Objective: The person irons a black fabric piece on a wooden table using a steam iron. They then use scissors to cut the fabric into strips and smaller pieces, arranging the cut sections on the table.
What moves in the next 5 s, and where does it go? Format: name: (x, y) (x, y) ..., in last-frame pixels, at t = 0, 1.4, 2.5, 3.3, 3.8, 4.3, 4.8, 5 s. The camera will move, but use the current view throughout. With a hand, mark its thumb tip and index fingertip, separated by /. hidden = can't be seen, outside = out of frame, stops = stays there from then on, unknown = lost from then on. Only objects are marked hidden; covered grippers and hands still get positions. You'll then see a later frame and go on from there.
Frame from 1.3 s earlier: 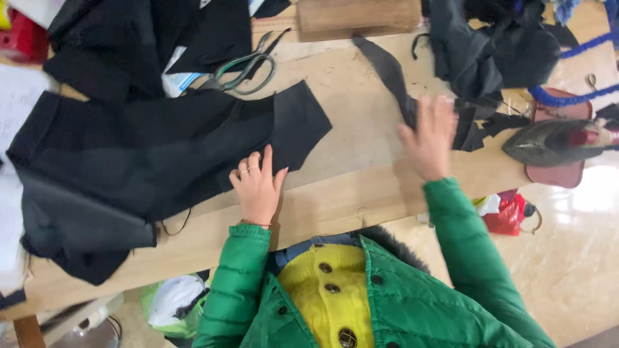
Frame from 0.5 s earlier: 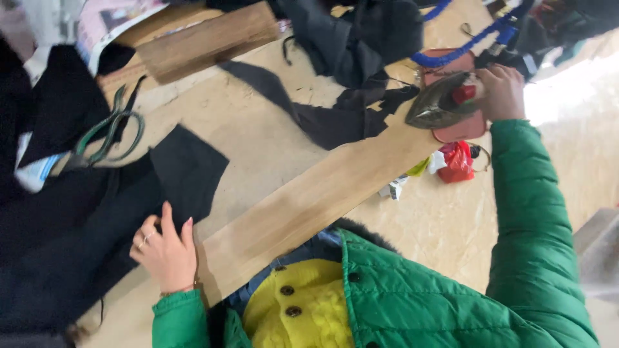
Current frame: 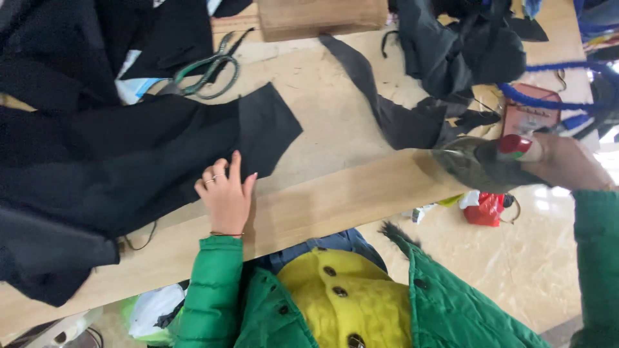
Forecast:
metal steam iron with red handle: (498, 162) (264, 124) (279, 118) (248, 153) (232, 138) (238, 136) stops
left hand: (254, 173)/(236, 154) (254, 181)/(234, 156) (253, 181)/(232, 154) (251, 184)/(230, 157) (251, 184)/(231, 157) (251, 188)/(240, 161) (248, 166)/(249, 156) (245, 160)/(249, 148)
right hand: (519, 167)/(519, 155) (265, 109)/(278, 75) (288, 81)/(304, 76) (262, 130)/(277, 89) (244, 115)/(256, 79) (247, 114)/(257, 85) stops

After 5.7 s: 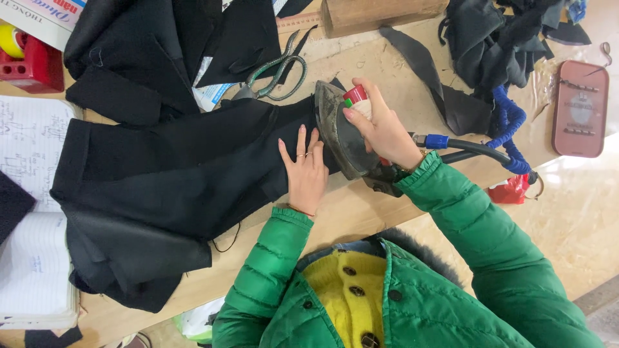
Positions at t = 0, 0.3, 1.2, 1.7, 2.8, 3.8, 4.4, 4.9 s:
metal steam iron with red handle: (356, 134) (356, 134) (360, 136) (364, 136) (390, 180) (343, 163) stops
left hand: (317, 161)/(320, 145) (316, 161)/(320, 145) (316, 162)/(319, 147) (318, 162)/(319, 147) (318, 196)/(296, 181) (307, 198)/(287, 186) (298, 200)/(277, 188) (299, 203)/(277, 195)
right hand: (345, 109)/(354, 81) (346, 110)/(355, 82) (347, 110)/(358, 81) (350, 108)/(362, 82) (387, 186)/(365, 163) (340, 177)/(317, 160) (341, 171)/(323, 159) (341, 172)/(324, 160)

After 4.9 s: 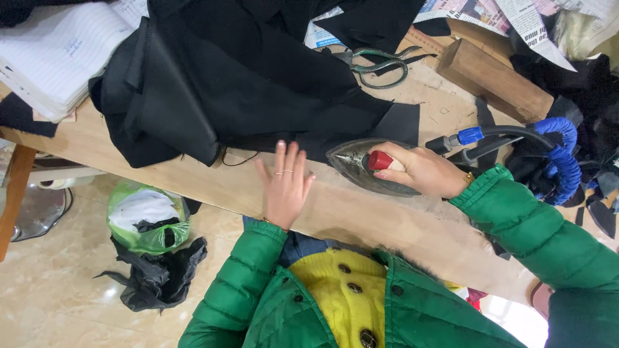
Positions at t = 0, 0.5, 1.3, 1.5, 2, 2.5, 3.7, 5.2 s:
metal steam iron with red handle: (385, 167) (384, 168) (404, 186) (396, 192) (360, 179) (337, 171) (341, 166) (401, 158)
left hand: (315, 174)/(304, 154) (321, 177)/(315, 154) (321, 180)/(313, 156) (310, 177)/(305, 156) (237, 138)/(232, 127) (241, 137)/(239, 141) (264, 145)/(264, 143) (332, 182)/(332, 153)
right hand: (377, 171)/(369, 153) (378, 171)/(373, 155) (399, 183)/(394, 164) (393, 190)/(388, 169) (354, 172)/(356, 155) (330, 164)/(337, 151) (332, 166)/(337, 163) (389, 176)/(401, 158)

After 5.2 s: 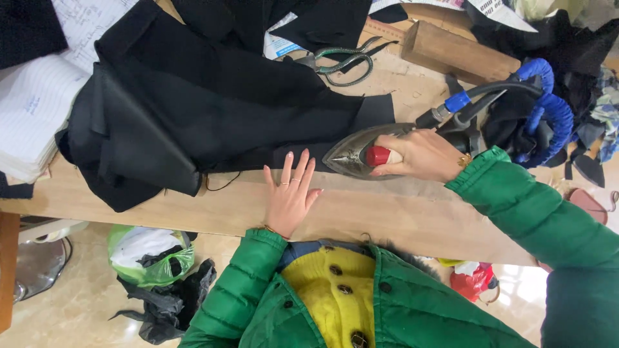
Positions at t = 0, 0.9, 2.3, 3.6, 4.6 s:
metal steam iron with red handle: (382, 153) (383, 141) (402, 161) (390, 135) (412, 156)
left hand: (321, 187)/(315, 160) (324, 184)/(317, 156) (335, 195)/(339, 166) (344, 189)/(349, 161) (347, 189)/(347, 158)
right hand: (374, 174)/(382, 153) (378, 166)/(365, 144) (415, 131)/(421, 123) (387, 114)/(402, 110) (408, 135)/(425, 135)

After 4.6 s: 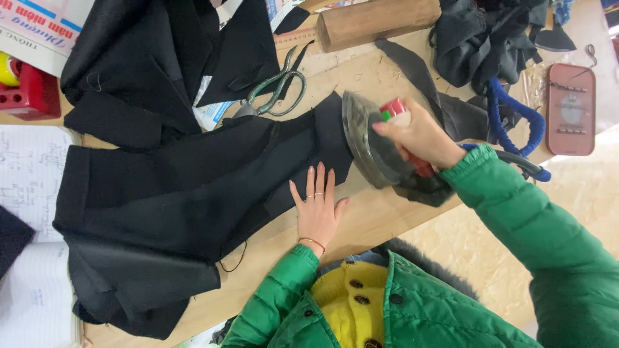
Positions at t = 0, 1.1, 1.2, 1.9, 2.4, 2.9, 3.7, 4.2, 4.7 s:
metal steam iron with red handle: (389, 143) (358, 138) (358, 138) (363, 138) (382, 126) (368, 167) (358, 167) stops
left hand: (349, 198)/(333, 171) (347, 197)/(331, 171) (348, 197)/(331, 171) (349, 196)/(333, 170) (350, 195)/(334, 170) (301, 163)/(296, 155) (284, 147)/(277, 141) (299, 150)/(279, 142) (290, 147)/(276, 142)
right hand: (375, 129)/(389, 117) (343, 119)/(354, 110) (343, 118)/(355, 109) (343, 114)/(354, 106) (377, 94)/(383, 88) (363, 133)/(369, 126) (350, 135)/(359, 128) (341, 139)/(354, 129) (342, 140)/(355, 131)

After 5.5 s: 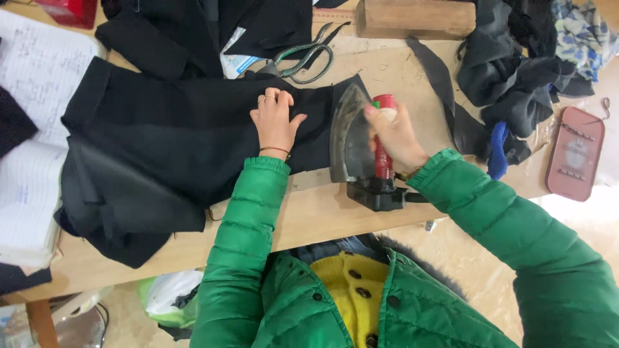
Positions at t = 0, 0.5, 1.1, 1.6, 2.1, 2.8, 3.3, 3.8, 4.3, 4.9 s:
metal steam iron with red handle: (368, 140) (396, 170) (366, 150) (362, 145) (361, 144) (363, 145) (390, 158) (350, 170) (316, 183) (318, 184)
left hand: (303, 118)/(289, 107) (295, 116)/(289, 108) (302, 130)/(288, 114) (298, 127)/(288, 114) (298, 125)/(288, 113) (297, 125)/(288, 114) (291, 127)/(286, 117) (289, 203)/(276, 192) (276, 203)/(261, 190) (276, 205)/(261, 192)
right hand: (368, 107)/(378, 107) (383, 166)/(384, 156) (350, 155)/(352, 144) (344, 153)/(350, 147) (347, 149)/(353, 144) (350, 148)/(356, 140) (377, 163)/(382, 155) (339, 172)/(346, 164) (300, 182)/(310, 170) (299, 182)/(313, 178)

